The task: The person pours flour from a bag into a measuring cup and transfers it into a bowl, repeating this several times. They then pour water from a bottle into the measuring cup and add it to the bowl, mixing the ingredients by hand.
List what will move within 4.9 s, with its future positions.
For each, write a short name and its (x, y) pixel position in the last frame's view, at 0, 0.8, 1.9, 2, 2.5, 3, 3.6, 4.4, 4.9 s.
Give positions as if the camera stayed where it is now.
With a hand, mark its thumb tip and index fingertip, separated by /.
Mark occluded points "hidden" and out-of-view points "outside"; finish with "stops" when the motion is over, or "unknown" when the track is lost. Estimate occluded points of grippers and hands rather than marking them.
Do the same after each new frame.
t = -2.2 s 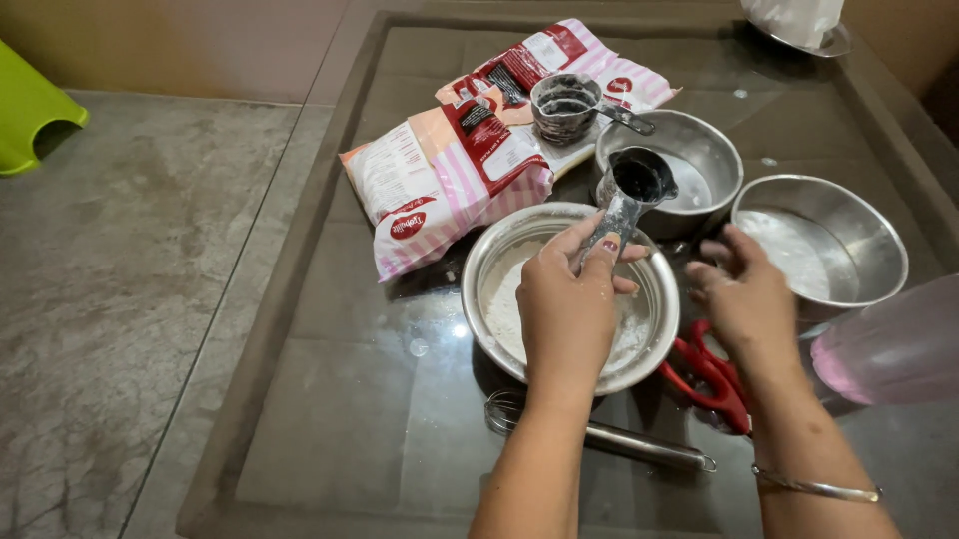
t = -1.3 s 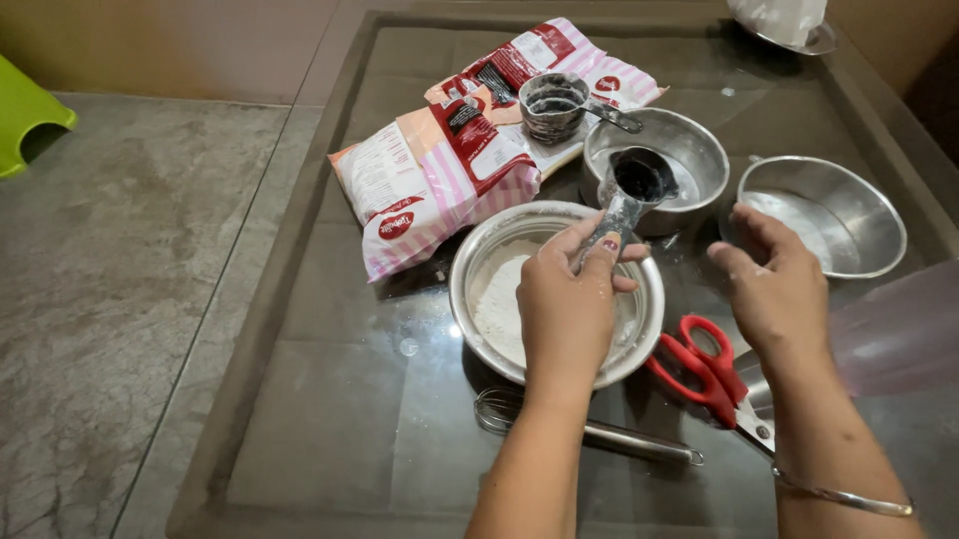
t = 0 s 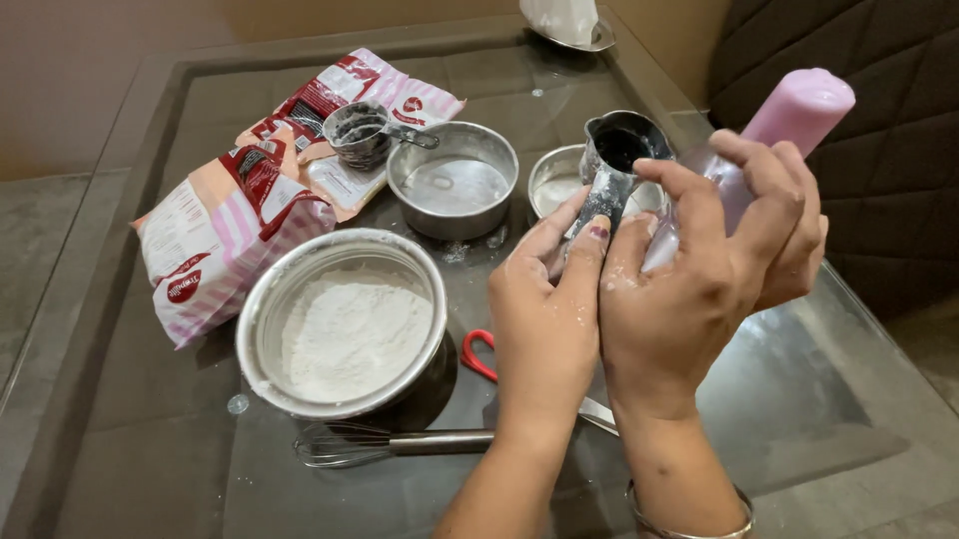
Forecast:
black flour-dusted measuring cup: (622, 153) (632, 168) (582, 164) (581, 164) (576, 162) (577, 161) (566, 160) stops
translucent pink water bottle: (716, 192) (721, 218) (647, 217) (643, 217) (640, 215) (642, 215) (641, 210) stops
pink bottle cap: (800, 111) (800, 111) (727, 115) (724, 114) (719, 113) (726, 109) (716, 111) stops
left hand: (599, 226)/(596, 190) (642, 245)/(621, 197) (593, 238)/(573, 197) (593, 237)/(574, 196) (603, 241)/(581, 197) (608, 245)/(581, 202) (617, 256)/(584, 207) stops
right hand: (639, 230)/(635, 185) (684, 207)/(824, 151) (664, 126)/(710, 128) (661, 128)/(707, 129) (668, 116)/(717, 110) (681, 116)/(725, 114) (708, 123)/(707, 113) (684, 97)/(732, 90) (722, 134)/(725, 99)

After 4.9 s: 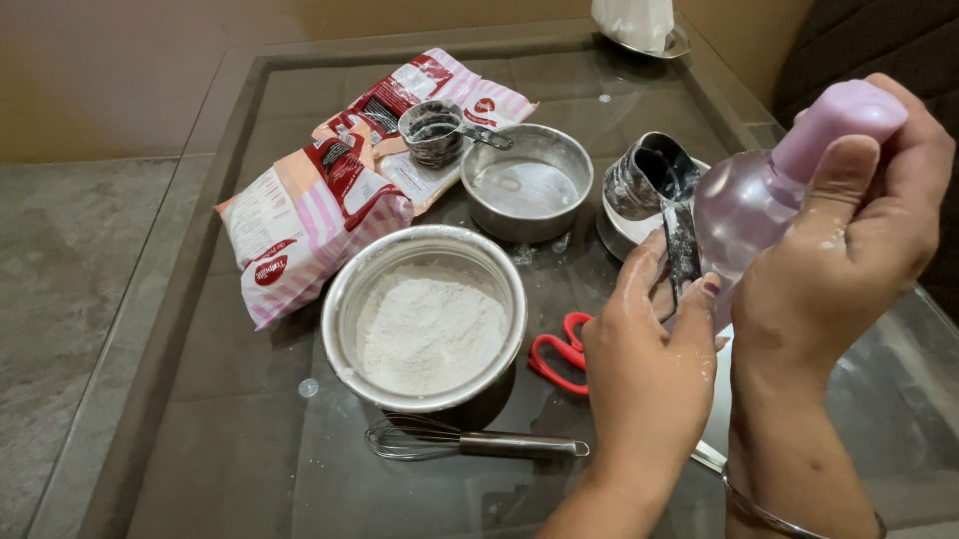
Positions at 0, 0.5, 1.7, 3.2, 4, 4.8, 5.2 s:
black flour-dusted measuring cup: (656, 175) (658, 174) (661, 175) (649, 178) (652, 174) (654, 162) (631, 170)
translucent pink water bottle: (740, 228) (737, 233) (740, 231) (737, 228) (746, 230) (735, 235) (696, 274)
pink bottle cap: (842, 126) (854, 128) (851, 120) (856, 115) (875, 102) (888, 66) (768, 153)
left hand: (707, 283)/(676, 224) (705, 285)/(679, 229) (697, 274)/(685, 229) (676, 272)/(657, 217) (679, 270)/(663, 216) (674, 258)/(660, 211) (650, 262)/(633, 214)
right hand: (848, 156)/(848, 119) (786, 177)/(877, 139) (769, 191)/(857, 142) (791, 185)/(901, 114) (825, 158)/(920, 77) (827, 115)/(925, 24) (731, 189)/(765, 103)

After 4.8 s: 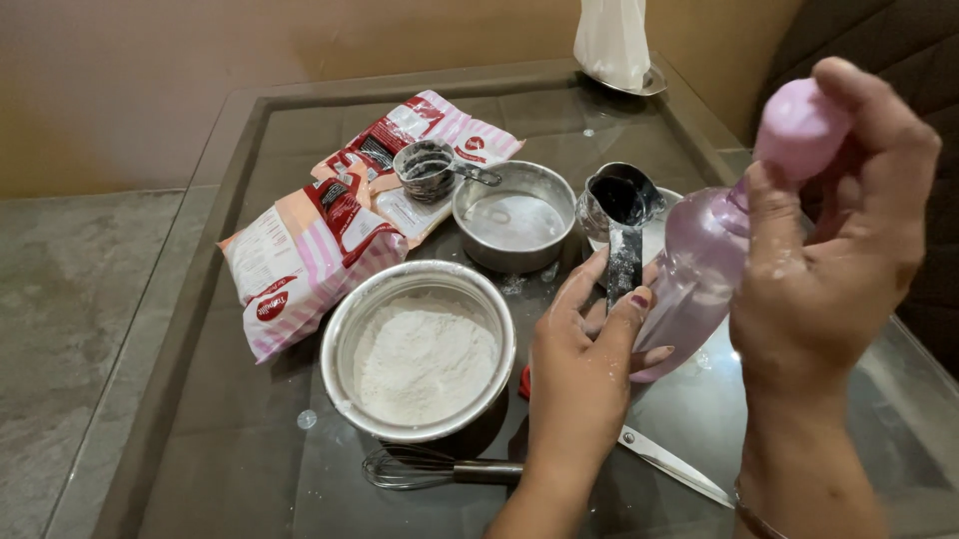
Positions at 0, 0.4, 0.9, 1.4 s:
black flour-dusted measuring cup: (619, 204) (600, 209) (532, 245) (512, 262)
translucent pink water bottle: (701, 266) (669, 302) (728, 264) (728, 264)
pink bottle cap: (802, 129) (707, 201) (586, 274) (551, 333)
left hand: (639, 291)/(628, 246) (619, 293)/(605, 248) (533, 299)/(541, 275) (502, 303)/(514, 284)
right hand: (759, 167)/(824, 98) (681, 231)/(699, 161) (571, 296)/(574, 248) (557, 340)/(553, 309)

